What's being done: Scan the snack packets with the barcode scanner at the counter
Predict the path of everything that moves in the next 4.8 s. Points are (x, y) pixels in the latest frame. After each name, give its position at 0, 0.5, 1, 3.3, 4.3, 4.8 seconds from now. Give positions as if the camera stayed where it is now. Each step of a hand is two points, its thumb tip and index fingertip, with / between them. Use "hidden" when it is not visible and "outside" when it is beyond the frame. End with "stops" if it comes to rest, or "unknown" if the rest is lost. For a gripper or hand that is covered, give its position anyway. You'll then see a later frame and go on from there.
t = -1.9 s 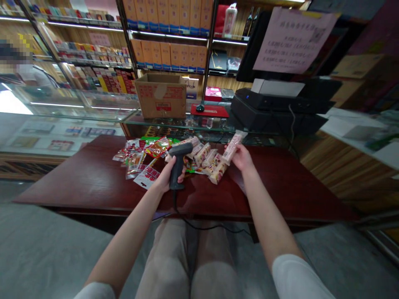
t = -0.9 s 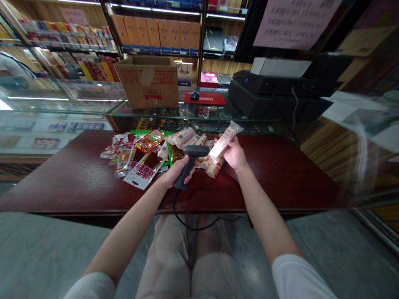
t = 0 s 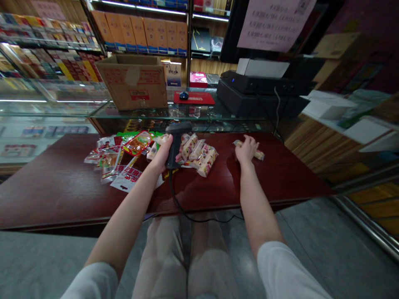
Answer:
black barcode scanner: (175, 141) (178, 144) (182, 146) (182, 139) (181, 142) (188, 146)
cream and pink snack bar: (208, 162) (211, 161) (232, 139) (255, 139) stops
cream and pink snack bar: (197, 150) (197, 150) (197, 150) (203, 152) (208, 148) (214, 138)
left hand: (174, 132)/(182, 143) (177, 132)/(184, 141) (182, 137)/(186, 150) (182, 133)/(185, 146) (182, 133)/(187, 144) (188, 140)/(194, 150)
right hand: (236, 144)/(239, 137) (214, 149)/(217, 145) (242, 139)/(247, 129) (204, 153)/(204, 153) (211, 156)/(211, 148) (219, 148)/(219, 141)

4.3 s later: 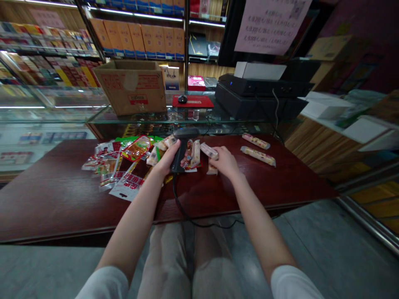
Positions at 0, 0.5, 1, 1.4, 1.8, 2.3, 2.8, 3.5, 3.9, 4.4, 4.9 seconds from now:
black barcode scanner: (181, 146) (188, 150) (192, 153) (187, 150) (186, 149) (186, 149) (190, 152) (167, 140) (168, 144) (180, 148) (190, 155)
cream and pink snack bar: (209, 151) (215, 141) (220, 141) (237, 149) (242, 150) stops
cream and pink snack bar: (213, 167) (213, 167) (213, 167) (213, 167) (211, 161) (224, 145) (223, 145) (228, 149) (248, 152) stops
cream and pink snack bar: (196, 153) (196, 153) (196, 153) (196, 153) (196, 153) (196, 153) (196, 153) (196, 153) (201, 153) (220, 146) (221, 143)
left hand: (182, 137)/(187, 148) (189, 144)/(194, 154) (194, 147)/(196, 158) (186, 142)/(194, 151) (187, 142)/(194, 150) (187, 142)/(194, 150) (189, 144)/(195, 154) (174, 137)/(171, 142) (176, 142)/(172, 146) (184, 143)/(182, 151) (197, 153)/(195, 160)
right hand: (212, 159)/(211, 151) (219, 151)/(219, 143) (225, 150)/(226, 143) (239, 155)/(246, 151) (210, 165)/(216, 153) (224, 152)/(226, 149) (225, 150)/(222, 143) (231, 155)/(230, 148) (202, 165)/(202, 158) (224, 154)/(225, 145) (226, 154)/(229, 144)

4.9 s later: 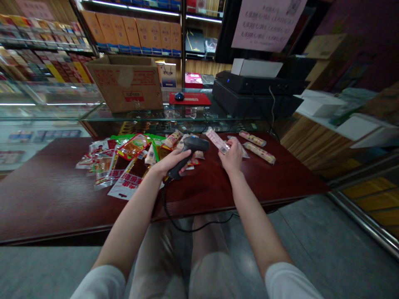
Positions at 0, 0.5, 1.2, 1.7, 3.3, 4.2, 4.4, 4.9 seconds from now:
black barcode scanner: (186, 153) (182, 147) (166, 141) (169, 143) (156, 141) (180, 146) (182, 148) (173, 144)
cream and pink snack bar: (217, 140) (216, 144) (232, 142) stops
cream and pink snack bar: (199, 154) (199, 154) (193, 143) (216, 137) (222, 142) stops
cream and pink snack bar: hidden hidden (183, 142) (183, 142) (182, 141) (215, 133) (213, 133) (222, 133)
left hand: (194, 151)/(191, 158) (189, 144)/(187, 151) (171, 133)/(174, 141) (174, 135)/(178, 143) (160, 130)/(162, 141) (186, 142)/(184, 153) (188, 143)/(186, 154) (176, 135)/(179, 146)
right hand: (222, 151)/(226, 142) (221, 152)/(223, 146) (200, 149)/(210, 146) (220, 149)/(221, 142) (178, 146)/(188, 141) (214, 146)/(218, 133) (212, 147)/(217, 134) (221, 145)/(226, 134)

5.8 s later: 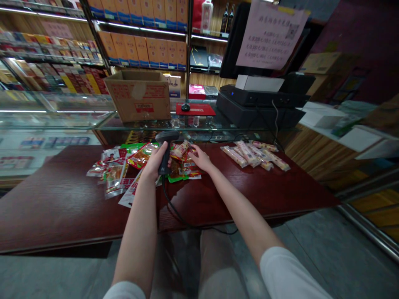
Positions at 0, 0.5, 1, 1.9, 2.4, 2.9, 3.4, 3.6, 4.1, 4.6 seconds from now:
black barcode scanner: (165, 149) (165, 149) (179, 155) (191, 157) (163, 146) (167, 153) (184, 157) (188, 160) (186, 158) (176, 153)
cream and pink snack bar: (181, 149) (193, 149) (215, 151) (230, 141) (237, 149) (241, 154) stops
red and clear snack packet: hidden hidden (196, 166) (196, 166) (196, 166) (193, 167) (216, 143) (214, 143) (230, 137) (241, 147)
left hand: (169, 140)/(169, 150) (169, 140)/(171, 148) (184, 146)/(184, 157) (197, 152)/(194, 161) (171, 145)/(168, 151) (177, 152)/(173, 156) (191, 152)/(187, 161) (196, 154)/(192, 162) (193, 151)/(191, 162) (181, 145)/(181, 155)
right hand: (188, 153)/(191, 146) (192, 157)/(196, 152) (219, 157)/(215, 154) (232, 152)/(231, 144) (233, 156)/(232, 150) (196, 171)/(200, 160) (214, 155)/(220, 145) (213, 155)/(222, 143) (228, 149)/(232, 142) (246, 150)/(245, 144)

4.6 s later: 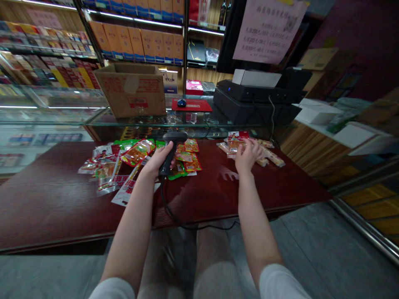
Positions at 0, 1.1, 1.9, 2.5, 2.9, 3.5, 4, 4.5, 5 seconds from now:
black barcode scanner: (170, 149) (165, 148) (167, 150) (172, 151) (173, 151) (182, 153) (177, 154) (172, 152) (164, 151)
red and clear snack packet: (236, 143) (228, 140) stops
orange and red snack packet: (191, 145) (193, 146) (209, 145) (216, 139) (212, 141) (219, 137) (233, 133) (248, 143) (245, 143)
left hand: (175, 141)/(175, 151) (170, 139)/(172, 148) (171, 140)/(172, 148) (177, 141)/(176, 152) (178, 142)/(178, 153) (185, 145)/(186, 157) (181, 142)/(182, 154) (173, 139)/(178, 148) (167, 139)/(170, 148)
right hand: (242, 146)/(241, 140) (196, 152)/(203, 146) (208, 153)/(214, 148) (213, 146)/(218, 140) (210, 148)/(214, 140) (219, 141)/(222, 137) (237, 139)/(242, 131) (248, 144)/(250, 145) (190, 154)/(197, 148)

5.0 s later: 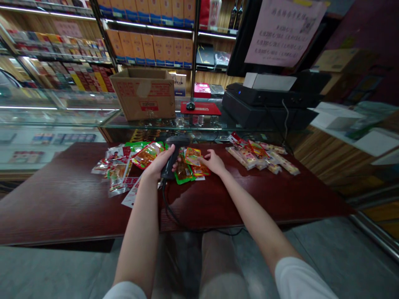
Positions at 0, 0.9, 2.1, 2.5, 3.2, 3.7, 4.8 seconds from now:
black barcode scanner: (173, 154) (174, 160) (183, 155) (183, 155) (179, 155) (184, 168) (184, 170)
orange snack packet: (193, 157) (202, 156) (244, 141) (248, 147) (253, 149) (253, 149) hidden
orange and red snack packet: (200, 169) (200, 169) (200, 169) (200, 169) (196, 166) (227, 159) (254, 142)
left hand: (177, 143)/(179, 152) (183, 147)/(182, 157) (186, 143)/(189, 155) (184, 142)/(188, 154) (184, 145)/(184, 154) (185, 160)/(192, 167) (184, 160)/(194, 167)
right hand: (198, 158)/(205, 152) (204, 163)/(207, 158) (246, 142)/(252, 133) (250, 145)/(254, 142) (190, 168)/(200, 159) (228, 158)/(231, 151) (254, 139)/(261, 135)

